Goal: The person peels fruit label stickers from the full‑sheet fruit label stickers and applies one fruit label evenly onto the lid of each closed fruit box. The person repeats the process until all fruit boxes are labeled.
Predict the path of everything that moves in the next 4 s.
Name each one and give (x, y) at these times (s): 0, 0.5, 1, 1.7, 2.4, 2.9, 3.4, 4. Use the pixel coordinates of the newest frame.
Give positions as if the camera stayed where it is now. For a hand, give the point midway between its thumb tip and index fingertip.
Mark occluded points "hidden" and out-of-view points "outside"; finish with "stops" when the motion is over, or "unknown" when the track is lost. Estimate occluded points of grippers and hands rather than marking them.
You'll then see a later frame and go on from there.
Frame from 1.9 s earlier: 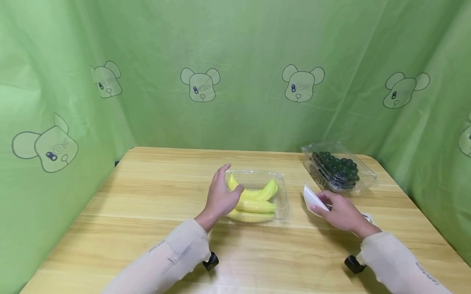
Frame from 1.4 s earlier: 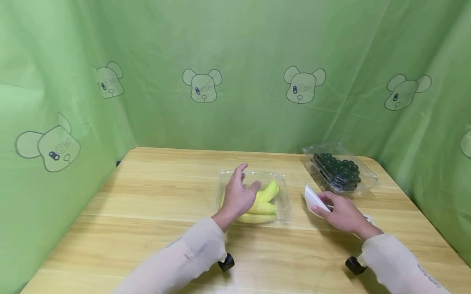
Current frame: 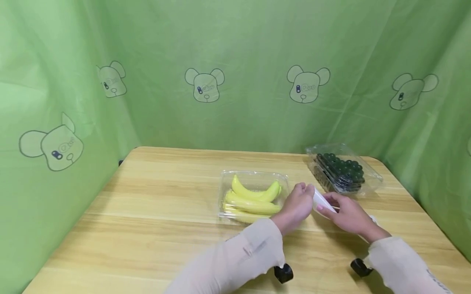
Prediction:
white sheet of fruit label stickers: (323, 203) (323, 204) (324, 205) (323, 207) (324, 208) (336, 215) (342, 230) (331, 211)
round fruit label sticker: hidden hidden hidden hidden hidden (343, 225) (342, 235) (331, 218)
left hand: (321, 182) (320, 195) (322, 199) (329, 202) (331, 204) (329, 205) (330, 199) (332, 207)
right hand: (329, 201) (331, 200) (332, 202) (329, 203) (335, 199) (350, 196) (354, 199) (354, 200)

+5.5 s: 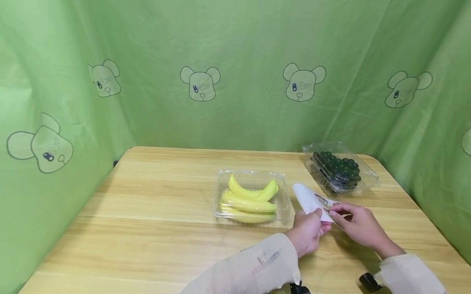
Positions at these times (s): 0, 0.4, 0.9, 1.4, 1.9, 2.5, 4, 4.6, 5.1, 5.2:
right hand: (338, 210) (339, 212) (336, 213) (336, 212) (336, 213) (338, 212) (344, 208) (347, 206) stops

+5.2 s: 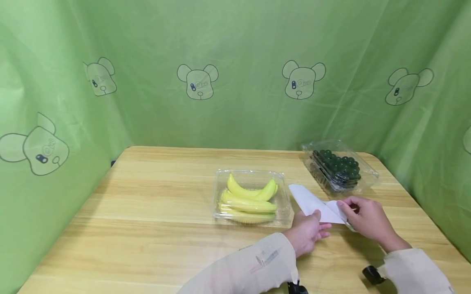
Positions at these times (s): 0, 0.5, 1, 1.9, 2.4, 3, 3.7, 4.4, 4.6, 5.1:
white sheet of fruit label stickers: (321, 208) (322, 208) (323, 209) (326, 210) (328, 211) (329, 211) (329, 213) (330, 214) (331, 215) (336, 222)
round fruit label sticker: (334, 207) (336, 207) (338, 207) (343, 206) (346, 206) (348, 206) (352, 206) stops
left hand: (329, 210) (329, 210) (329, 211) (328, 211) (326, 212) (325, 213) (328, 214) (327, 216) (327, 216) (330, 220)
right hand: (349, 204) (350, 203) (353, 203) (358, 201) (361, 200) (363, 200) (369, 197) (372, 195) (370, 195) (367, 193)

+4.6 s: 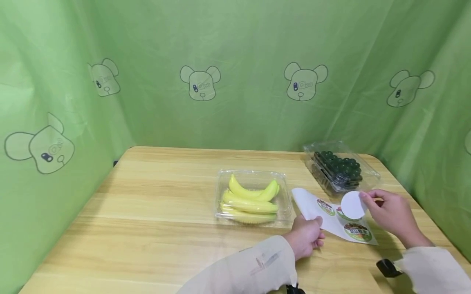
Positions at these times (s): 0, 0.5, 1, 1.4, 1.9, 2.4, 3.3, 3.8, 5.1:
round fruit label sticker: (354, 205) (351, 204) (349, 199) (349, 195) (346, 193) (346, 198) (348, 200) (347, 197) (345, 197)
right hand: (371, 196) (369, 194) (367, 195) (366, 195) (364, 194) (365, 194) (362, 194) stops

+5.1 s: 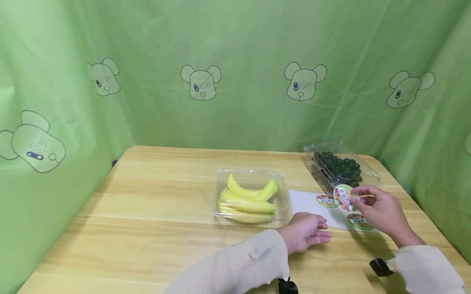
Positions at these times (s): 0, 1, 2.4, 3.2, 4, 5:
round fruit label sticker: (345, 198) (351, 197) (348, 197) (346, 195) (339, 197) (315, 189)
left hand: (335, 219) (343, 199) (347, 193) (346, 192) (340, 189) (317, 187)
right hand: (360, 195) (364, 194) (362, 193) (361, 191) (356, 190) (330, 188)

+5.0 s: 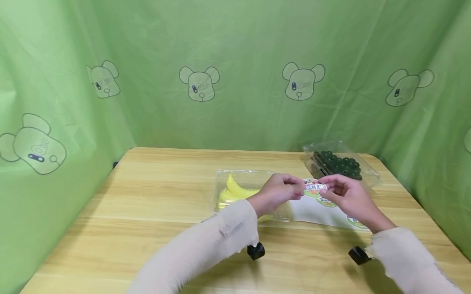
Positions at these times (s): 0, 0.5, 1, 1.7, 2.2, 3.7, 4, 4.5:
round fruit label sticker: (313, 188) (299, 185) (289, 181) (274, 180) (268, 180) (257, 185) stops
left hand: (316, 186) (302, 185) (292, 180) (278, 180) (272, 179) (262, 184) stops
right hand: (328, 187) (316, 184) (305, 181) (292, 180) (287, 180) (276, 186) stops

